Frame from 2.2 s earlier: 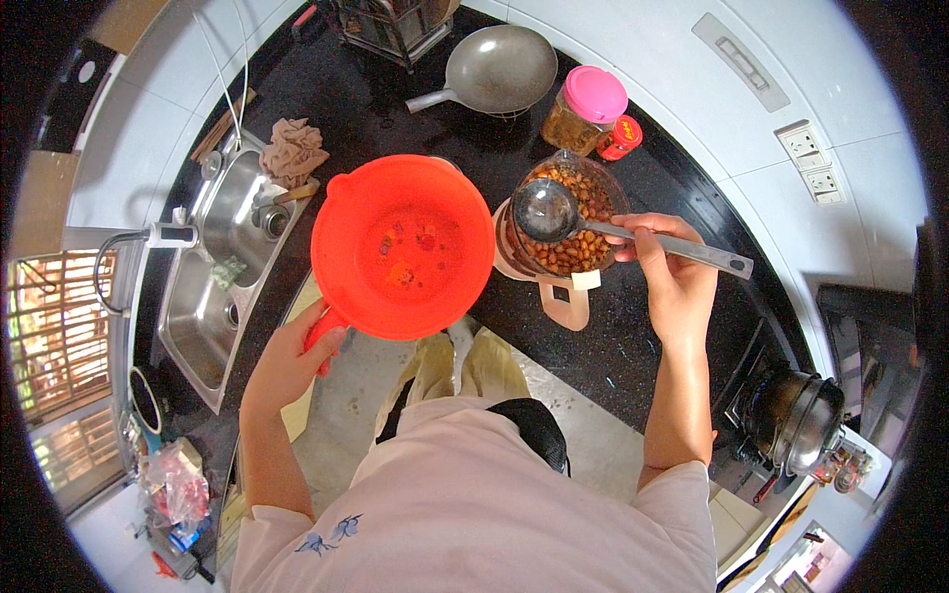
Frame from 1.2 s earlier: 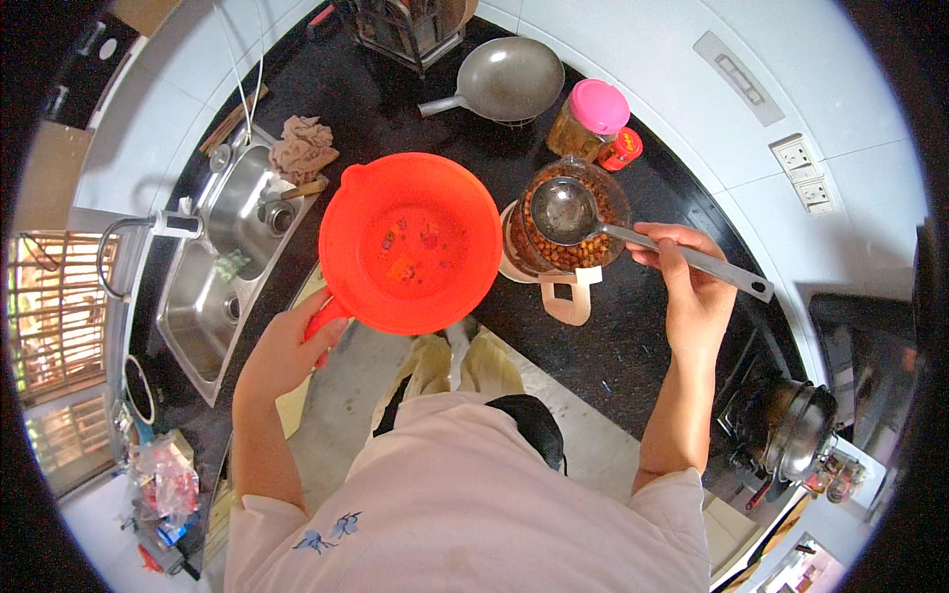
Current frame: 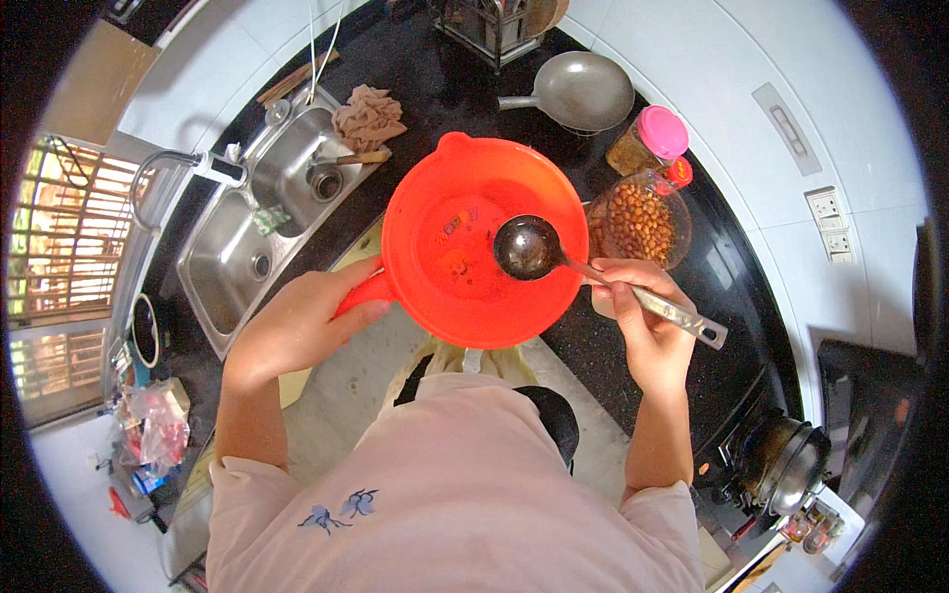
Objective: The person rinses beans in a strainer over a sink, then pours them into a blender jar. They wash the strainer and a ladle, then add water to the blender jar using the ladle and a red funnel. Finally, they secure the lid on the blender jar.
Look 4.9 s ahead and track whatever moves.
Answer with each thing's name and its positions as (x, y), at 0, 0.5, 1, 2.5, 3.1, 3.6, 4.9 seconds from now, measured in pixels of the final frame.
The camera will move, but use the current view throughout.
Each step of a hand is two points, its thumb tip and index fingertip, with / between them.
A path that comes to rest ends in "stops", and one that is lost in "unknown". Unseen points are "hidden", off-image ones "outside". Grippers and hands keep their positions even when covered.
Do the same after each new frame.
red plastic water scoop: (482, 243) (488, 240) (480, 215) (472, 177) (468, 175) (464, 155) (452, 136)
steel ladle: (586, 270) (592, 255) (692, 260) (659, 243) (675, 245) (665, 227) (448, 119)
left hand: (382, 310)/(391, 261) (389, 304)/(394, 258) (385, 286)/(392, 225) (411, 274)/(400, 227) (407, 273)/(400, 227) (383, 228)/(388, 192) (408, 185)/(406, 163)
right hand: (616, 287)/(607, 274) (614, 309)/(609, 297) (730, 273)/(723, 261) (697, 247)/(689, 239) (710, 256)/(703, 247) (679, 257)/(676, 246) (517, 214)/(537, 225)

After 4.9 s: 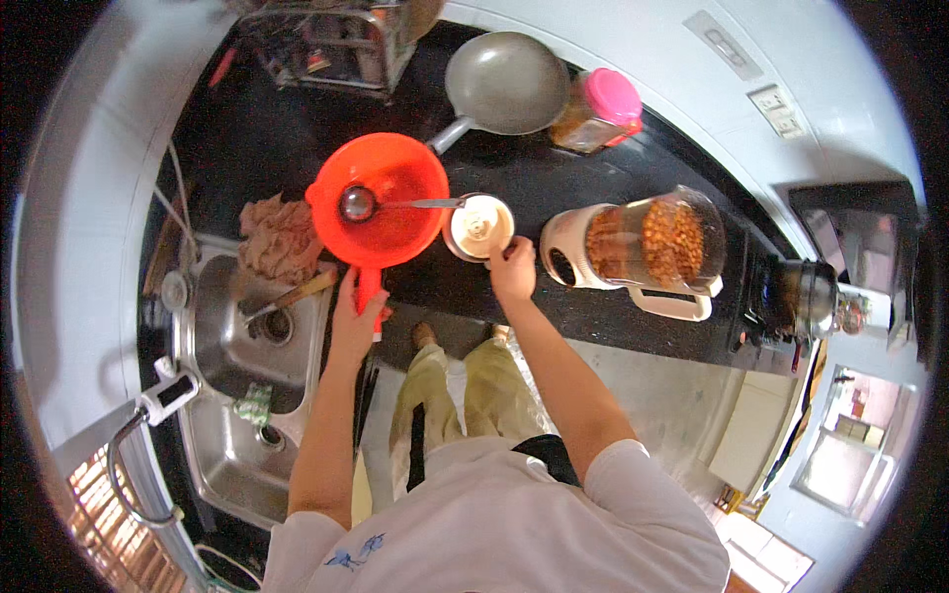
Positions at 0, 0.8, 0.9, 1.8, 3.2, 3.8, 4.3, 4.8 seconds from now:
red plastic water scoop: (380, 203) (470, 239) stops
blender with glass jar of beans: (635, 248) (635, 248) (635, 248) (634, 234) (682, 273) (682, 273) (689, 280) (685, 281)
cream blender lid: (479, 227) (490, 294) (491, 255) (546, 109) (726, 216) (700, 220) (707, 232) (705, 227)
left hand: (380, 292)/(355, 266) (508, 352)/(481, 271) (513, 297)/(484, 228) (510, 48)/(552, 67) (697, 237)/(699, 161) (666, 242)/(699, 166) (680, 262)/(731, 207) (676, 258)/(724, 208)
right hand: (493, 244)/(515, 241) (523, 317)/(509, 308) (565, 329)/(556, 312) (687, 263)/(670, 288) (748, 251)/(756, 225) (717, 256)/(723, 234) (736, 259)/(721, 242) (732, 254)/(692, 254)

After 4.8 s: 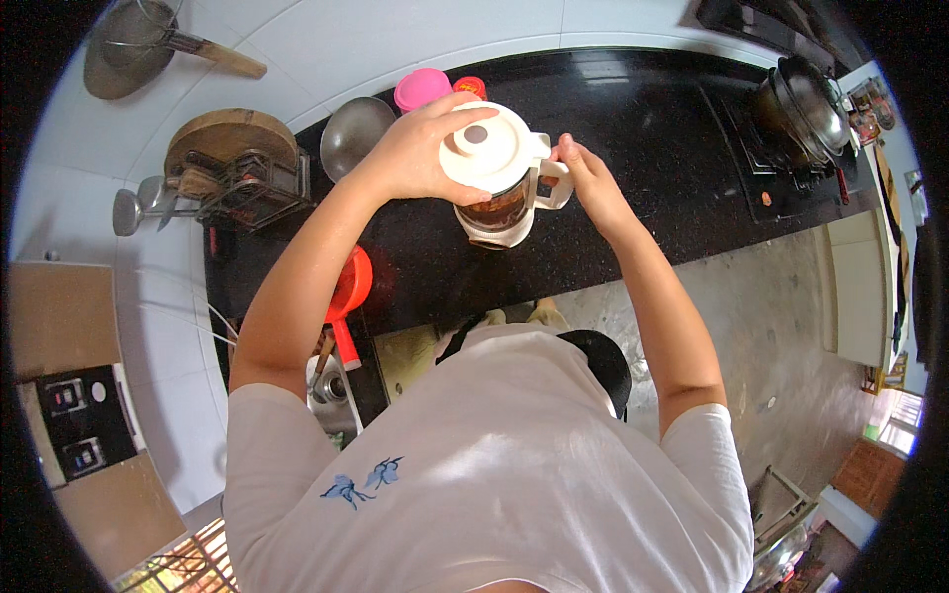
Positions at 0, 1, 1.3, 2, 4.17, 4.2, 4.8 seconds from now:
blender with glass jar of beans: (498, 206) (512, 202) (518, 200) (504, 204) (553, 57) stops
cream blender lid: (485, 147) (498, 148) (502, 149) (480, 150) (562, 14) stops
left hand: (476, 193)/(494, 113) (453, 199)/(505, 106) (454, 194)/(509, 113) (452, 221)/(451, 100) (538, 159)/(512, 113) (538, 162)/(514, 116) (562, 110)/(543, 62)
right hand: (563, 137)/(545, 165) (524, 184)/(535, 142) (524, 185)/(535, 151) (531, 189)/(540, 196) (595, 173)/(612, 157) (589, 183)/(603, 165) (558, 236)/(561, 212)

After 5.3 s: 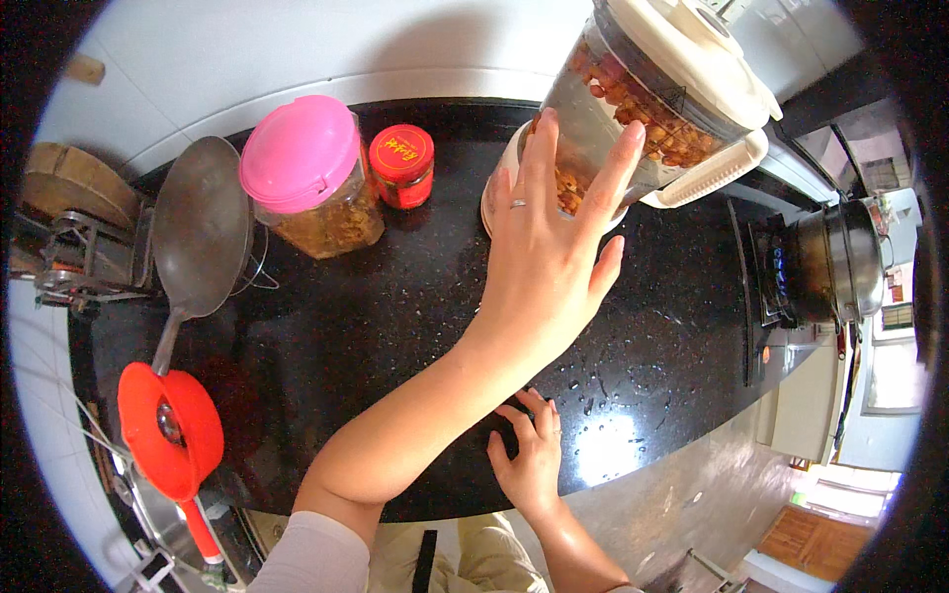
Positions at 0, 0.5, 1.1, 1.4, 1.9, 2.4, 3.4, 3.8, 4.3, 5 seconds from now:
blender with glass jar of beans: (623, 141) (623, 141) (589, 126) (589, 150) (448, 376) (243, 527) (229, 541) (282, 537) (325, 475) (224, 527)
cream blender lid: (692, 56) (692, 56) (691, 67) (692, 95) (516, 267) (140, 469) (139, 471) (193, 512) (324, 476) outside
left hand: (609, 240)/(629, 133) (602, 234)/(574, 114) (696, 178)/outside (630, 220)/(568, 67) (556, 401)/(384, 247) (313, 552)/(211, 445) (304, 550)/(226, 450) (330, 534)/(211, 413) (397, 496)/(281, 383) (405, 590)/(195, 431)
right hand: (499, 435)/(504, 408) (548, 413)/(553, 389) (763, 115)/(726, 116) (781, 146)/(718, 138) (834, 250)/(714, 225) (106, 494)/(154, 457) (100, 509)/(153, 489) outside/(360, 531) (538, 525)/(508, 455) outside/(134, 442)

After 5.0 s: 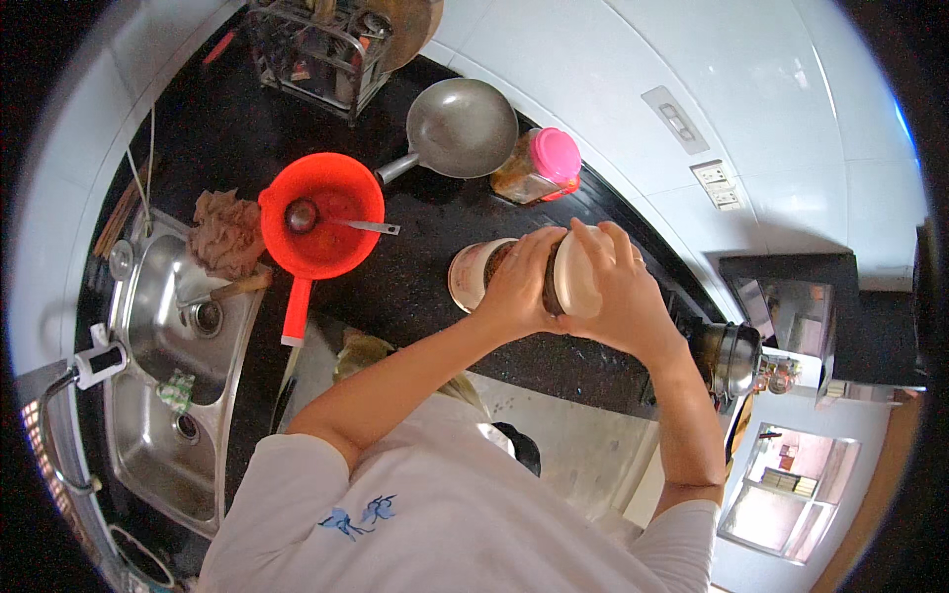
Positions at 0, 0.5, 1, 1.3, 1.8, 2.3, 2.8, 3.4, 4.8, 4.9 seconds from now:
blender with glass jar of beans: (509, 276) (517, 270) (543, 308) (548, 309) (540, 306) (545, 309) (538, 307) (535, 309) (534, 291) (523, 285)
cream blender lid: (583, 273) (598, 285) (584, 275) (581, 274) (587, 274) (584, 273) (583, 272) (594, 282) (583, 274) (582, 274)
left hand: (578, 323)/(564, 231) (587, 327)/(623, 254) (561, 314)/(601, 246) (561, 310)/(601, 242) (565, 306)/(613, 249) (561, 307)/(606, 249) (560, 306)/(605, 249) (569, 306)/(623, 252) (556, 308)/(497, 233) (551, 316)/(502, 254)
right hand: (567, 326)/(587, 222) (618, 288)/(603, 284) (592, 289)/(579, 301) (587, 286)/(570, 298) (577, 279)/(564, 295) (586, 285)/(566, 302) (587, 285)/(567, 299) (581, 285)/(559, 292) (619, 313)/(594, 267) (622, 305)/(597, 270)

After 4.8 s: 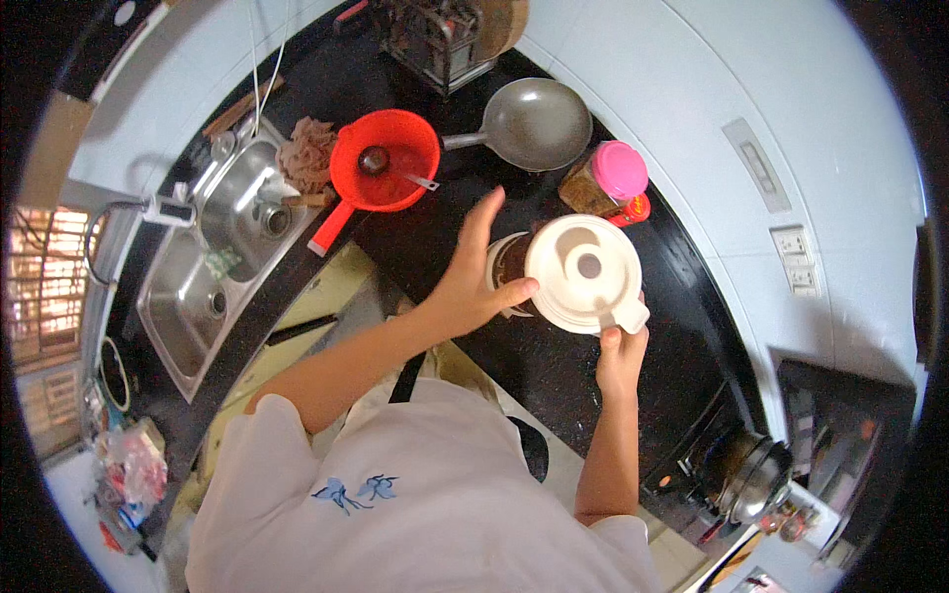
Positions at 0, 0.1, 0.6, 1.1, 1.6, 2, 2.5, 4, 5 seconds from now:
blender with glass jar of beans: (525, 270) (524, 267) (547, 283) (531, 272) (476, 256) (424, 227) (407, 216) stops
cream blender lid: (584, 273) (590, 279) (625, 307) (605, 291) (553, 254) (483, 203) (457, 183) (450, 178) (447, 171)
left hand: (539, 294)/(501, 197) (539, 307)/(513, 229) (572, 355)/(542, 230) (565, 332)/(531, 222) (507, 300)/(465, 193) (458, 264)/(420, 173) (442, 241)/(414, 174) (441, 237)/(412, 178) (442, 227)/(412, 176)
right hand: (608, 329)/(614, 284) (620, 326)/(619, 291) (673, 361)/(669, 336) (627, 336)/(636, 309) (601, 291)/(612, 279) (504, 226)/(525, 236) (463, 190)/(495, 200) (448, 176)/(481, 191) (446, 163)/(472, 183)

